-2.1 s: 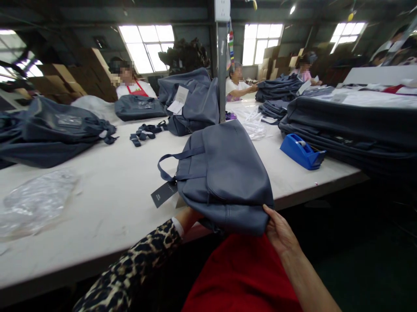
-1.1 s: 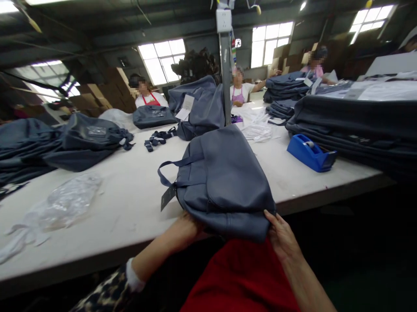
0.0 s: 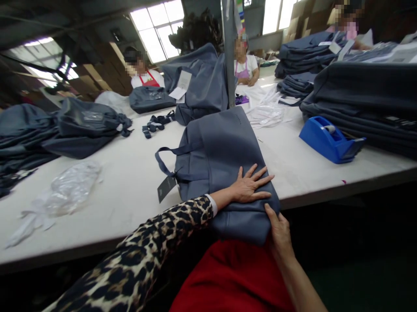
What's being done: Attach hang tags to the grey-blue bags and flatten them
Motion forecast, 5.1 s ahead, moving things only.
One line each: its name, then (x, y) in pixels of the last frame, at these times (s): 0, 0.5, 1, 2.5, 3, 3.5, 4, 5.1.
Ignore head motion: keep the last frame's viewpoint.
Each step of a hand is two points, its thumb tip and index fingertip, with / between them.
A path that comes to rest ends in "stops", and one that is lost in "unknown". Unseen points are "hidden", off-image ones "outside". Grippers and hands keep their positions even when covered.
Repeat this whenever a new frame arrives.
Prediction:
grey-blue bag with black hang tag: (225, 172) (217, 178) (208, 171) (190, 190) (193, 176) (196, 171) (198, 171) (200, 172)
left hand: (272, 197)/(275, 176) (247, 224)/(260, 205) (236, 205)/(246, 179) (215, 182)/(217, 167) (221, 170)/(222, 156) (221, 164)/(221, 150) (220, 163)/(220, 150) (208, 176)/(213, 168)
right hand: (266, 205)/(263, 202) (209, 244)/(208, 237) (171, 244)/(169, 245) (219, 241)/(218, 225) (209, 197)/(211, 191) (221, 192)/(214, 178) (224, 183)/(236, 173) (234, 188)/(241, 184)

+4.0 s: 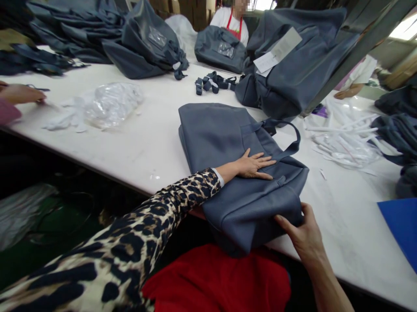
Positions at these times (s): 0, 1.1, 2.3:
grey-blue bag with black hang tag: (241, 172) (246, 176) (237, 189)
left hand: (271, 179)/(276, 163) (256, 190)/(261, 180) (246, 206)/(259, 193)
right hand: (275, 214)/(289, 208) (283, 228)/(286, 223) (316, 187)/(308, 185)

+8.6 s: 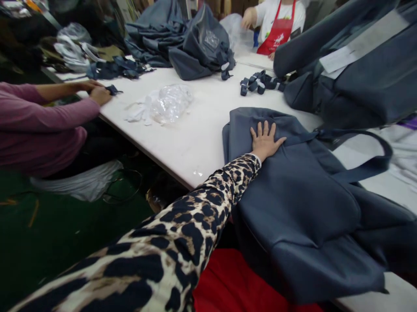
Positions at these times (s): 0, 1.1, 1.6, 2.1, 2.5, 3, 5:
grey-blue bag with black hang tag: (303, 199) (275, 146) (287, 168) (305, 203) (299, 205) (298, 203) (344, 231)
left hand: (285, 139)/(274, 125) (282, 175)/(288, 163) unknown

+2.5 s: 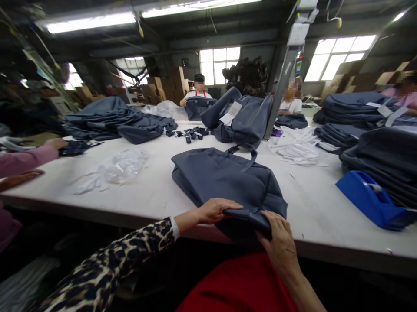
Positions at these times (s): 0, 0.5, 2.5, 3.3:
grey-blue bag with black hang tag: (231, 189) (234, 189) (253, 190) (230, 185)
left hand: (233, 215)/(244, 208) (235, 243)/(247, 220) (234, 209)/(230, 205) (290, 230)/(305, 213)
right hand: (262, 228)/(263, 213) (275, 235)/(265, 224) unknown

